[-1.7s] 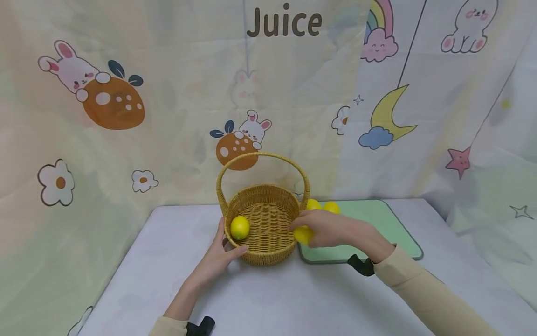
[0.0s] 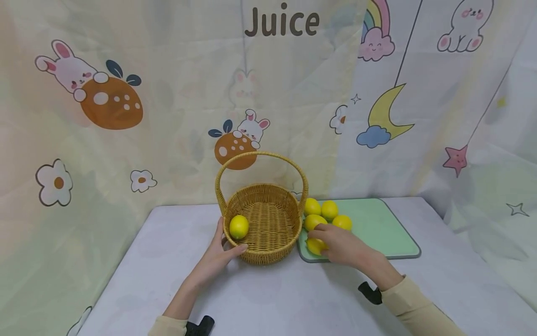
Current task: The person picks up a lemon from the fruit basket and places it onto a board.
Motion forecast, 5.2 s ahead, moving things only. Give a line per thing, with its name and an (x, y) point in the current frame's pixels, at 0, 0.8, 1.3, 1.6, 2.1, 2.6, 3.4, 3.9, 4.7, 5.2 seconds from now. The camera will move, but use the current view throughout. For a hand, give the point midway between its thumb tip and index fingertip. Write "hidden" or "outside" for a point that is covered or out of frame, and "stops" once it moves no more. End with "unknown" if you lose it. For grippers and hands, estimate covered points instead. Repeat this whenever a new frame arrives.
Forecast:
yellow lemon: (239, 226) (239, 226) (239, 226) (239, 226) (237, 228) (243, 238) (254, 241) (271, 229) (297, 227) (318, 230)
right hand: (318, 247) (290, 234) (255, 228) (248, 227) (238, 227) (242, 241) (255, 246) (270, 234) (297, 231) (317, 233)

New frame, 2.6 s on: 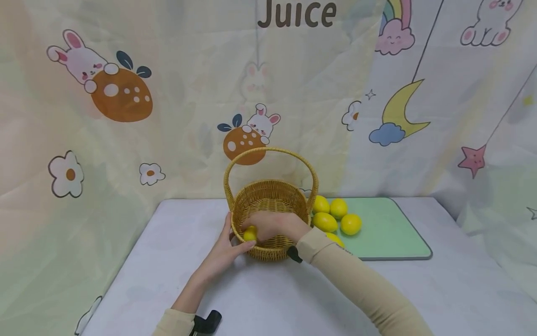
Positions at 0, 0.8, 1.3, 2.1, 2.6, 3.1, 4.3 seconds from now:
yellow lemon: (251, 234) (262, 238) (280, 226) (306, 226) (327, 230) (350, 230) (357, 238)
right hand: (250, 238) (263, 243) (279, 232) (306, 230) (326, 232) (349, 232) (360, 238)

